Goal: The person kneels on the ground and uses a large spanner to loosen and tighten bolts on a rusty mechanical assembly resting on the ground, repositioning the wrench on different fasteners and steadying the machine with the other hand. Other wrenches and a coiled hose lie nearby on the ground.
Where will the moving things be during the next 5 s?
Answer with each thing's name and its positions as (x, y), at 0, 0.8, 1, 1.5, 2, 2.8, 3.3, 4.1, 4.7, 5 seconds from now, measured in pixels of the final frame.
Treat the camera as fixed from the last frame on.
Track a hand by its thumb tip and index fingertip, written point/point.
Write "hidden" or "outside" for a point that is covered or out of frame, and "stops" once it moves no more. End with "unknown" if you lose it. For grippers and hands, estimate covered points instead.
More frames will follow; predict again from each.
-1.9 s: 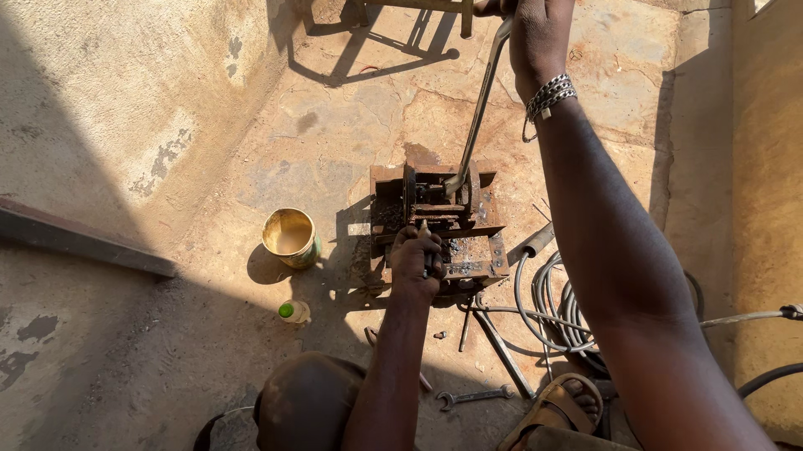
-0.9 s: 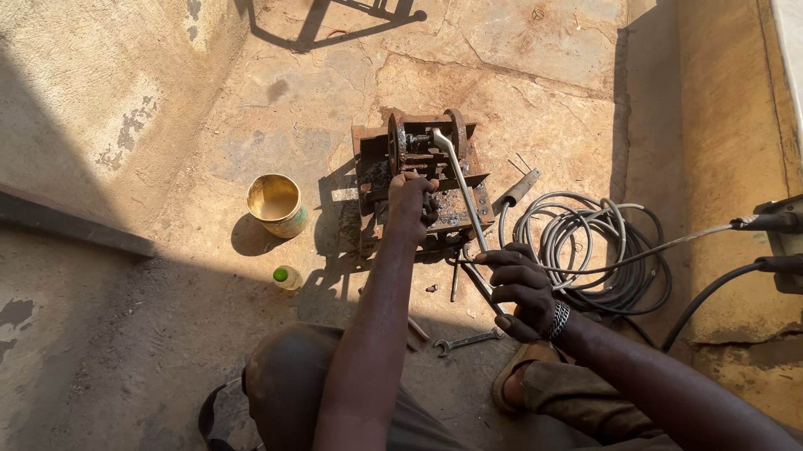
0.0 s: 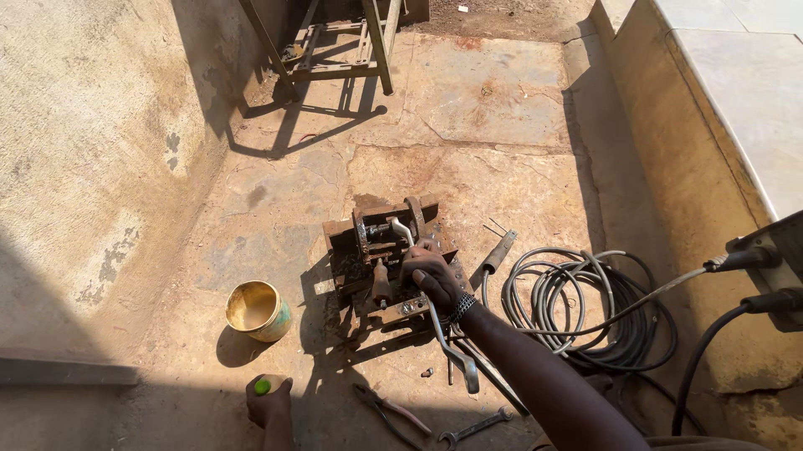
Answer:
large silver ring spanner: (430, 301) (435, 309) (435, 310) (437, 311) (447, 312) (456, 310) (435, 302) (420, 302) stops
small plastic bottle with green cap: (269, 388) (297, 250) (314, 238) (324, 231) (359, 221) (370, 203) (297, 269) (291, 264) stops
left hand: (294, 365)/(257, 364) (303, 258)/(309, 236) (322, 243)/(324, 239) (347, 246)/(348, 233) (391, 227)/(386, 223) (412, 213)/(406, 201) (303, 291)/(301, 254) (271, 284)/(276, 257) (278, 281)/(276, 258) (284, 286)/(273, 259)
right hand: (418, 277)/(411, 285) (417, 282)/(402, 285) (417, 282)/(404, 285) (418, 283)/(401, 282) (429, 279)/(405, 274) (444, 275)/(420, 275) (426, 276)/(409, 282) (410, 276)/(394, 281) stops

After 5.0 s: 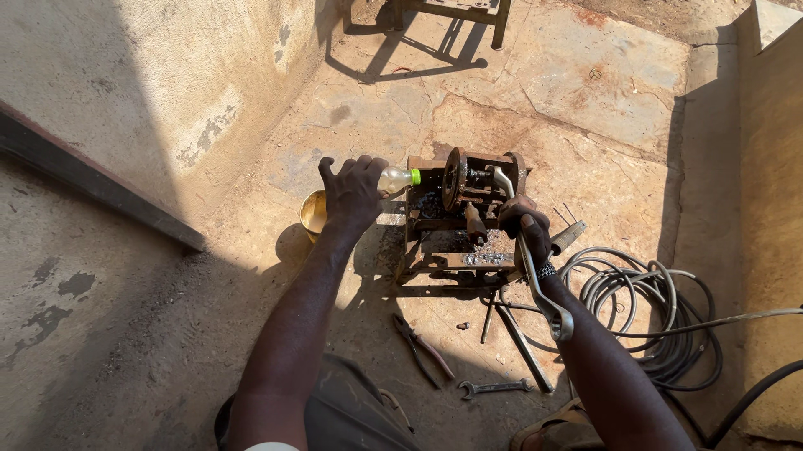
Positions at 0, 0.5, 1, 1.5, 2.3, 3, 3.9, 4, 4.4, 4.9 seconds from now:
large silver ring spanner: (524, 248) (527, 247) (528, 251) (535, 251) (544, 77) (523, 85) stops
small plastic bottle with green cap: (385, 180) (341, 263) (335, 272) (329, 281) stops
left hand: (383, 196)/(383, 167) (359, 279)/(355, 251) (356, 289)/(341, 255) (489, 212)/(488, 224) (486, 220)/(474, 213) stops
right hand: (529, 219)/(500, 223) (532, 220)/(503, 226) (533, 219)/(505, 226) (521, 256)/(528, 248) (574, 34)/(545, 80) (544, 34)/(526, 76) (550, 33)/(528, 79) (551, 34)/(529, 78) (537, 35)/(517, 78) (537, 38)/(521, 76)

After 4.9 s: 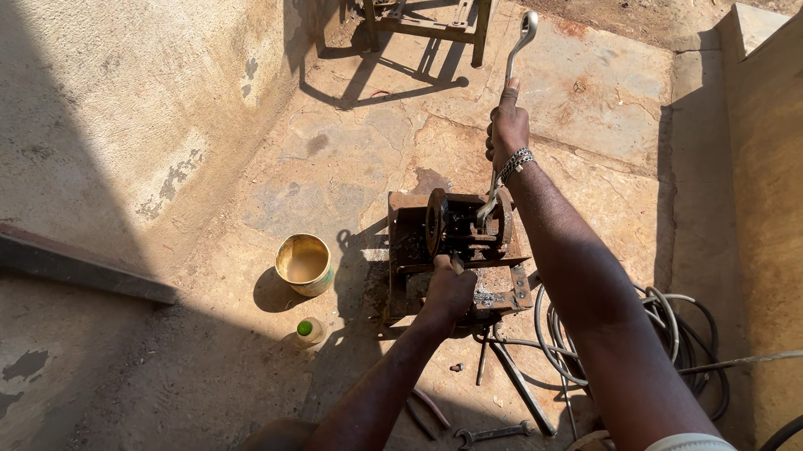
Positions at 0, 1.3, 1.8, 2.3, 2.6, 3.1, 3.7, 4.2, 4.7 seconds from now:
large silver ring spanner: (503, 123) (501, 128) (540, 136) (576, 292) (523, 324) (516, 313) (539, 127) (511, 134) (517, 132)
right hand: (515, 77)/(501, 117) (513, 3)/(510, 30) (603, 11)/(576, 44) (637, 355)/(604, 336) outside/(549, 439) (490, 356)/(518, 345) (588, 65)/(551, 102) (543, 60)/(523, 98) (542, 56)/(525, 93)

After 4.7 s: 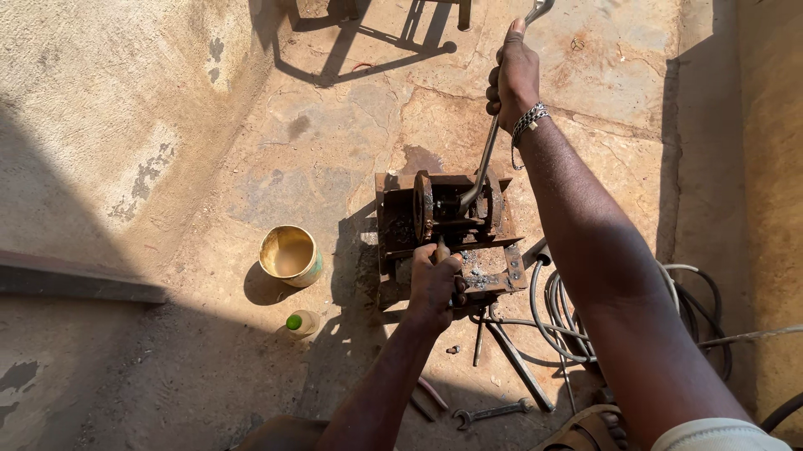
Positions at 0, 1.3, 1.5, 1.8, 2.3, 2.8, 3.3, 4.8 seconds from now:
large silver ring spanner: (499, 106) (507, 94) (503, 100) (508, 103) (565, 183) (532, 299) (534, 297) (494, 107)
right hand: (522, 18)/(506, 62) outside outside outside (715, 122)/(661, 135) (599, 428)/(601, 403) (547, 364)/(554, 346) (516, 36)/(502, 82)

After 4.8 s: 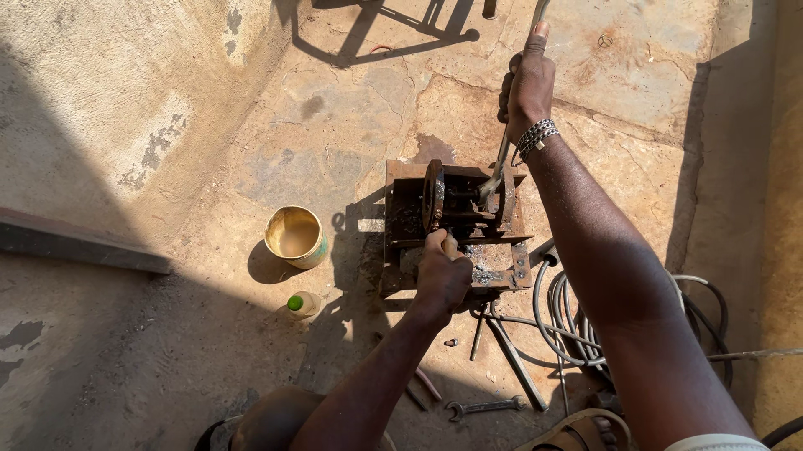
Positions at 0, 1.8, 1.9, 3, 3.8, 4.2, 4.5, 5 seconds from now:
large silver ring spanner: (514, 100) (550, 114) (567, 130) (504, 311) (515, 100) (511, 102) (505, 109) (506, 116)
left hand: (464, 264)/(443, 232) (464, 250)/(440, 231) (461, 245)/(442, 234) (468, 264)/(455, 241) stops
right hand: (545, 26)/(525, 74) outside (708, 5)/(667, 49) (470, 344)/(498, 331) (547, 24)/(522, 74) (529, 28)/(513, 73) (514, 39)/(508, 71) (511, 44)/(507, 72)

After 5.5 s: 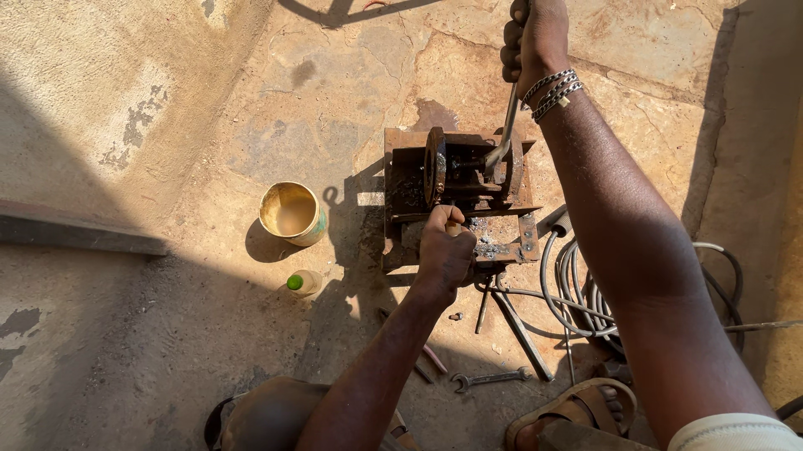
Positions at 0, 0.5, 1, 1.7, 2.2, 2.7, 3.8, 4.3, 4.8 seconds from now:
large silver ring spanner: (519, 69) (527, 63) (556, 61) (552, 84) (505, 300) (505, 280) (536, 60) (548, 55) (541, 56)
rusty metal mechanical assembly: (457, 204) (459, 206) (458, 208) (458, 212) (459, 221) (458, 223) (449, 206) stops
left hand: (471, 238)/(464, 219) (472, 238)/(462, 220) (473, 238)/(463, 218) (473, 234)/(460, 214) (470, 237)/(458, 226) (471, 237)/(461, 230) (474, 239)/(465, 233) stops
right hand: outside/(528, 22) outside/(535, 37) (593, 28)/(545, 69) outside (506, 437)/(516, 404) (469, 315)/(480, 303) outside/(550, 22) outside/(563, 22) outside/(560, 19)

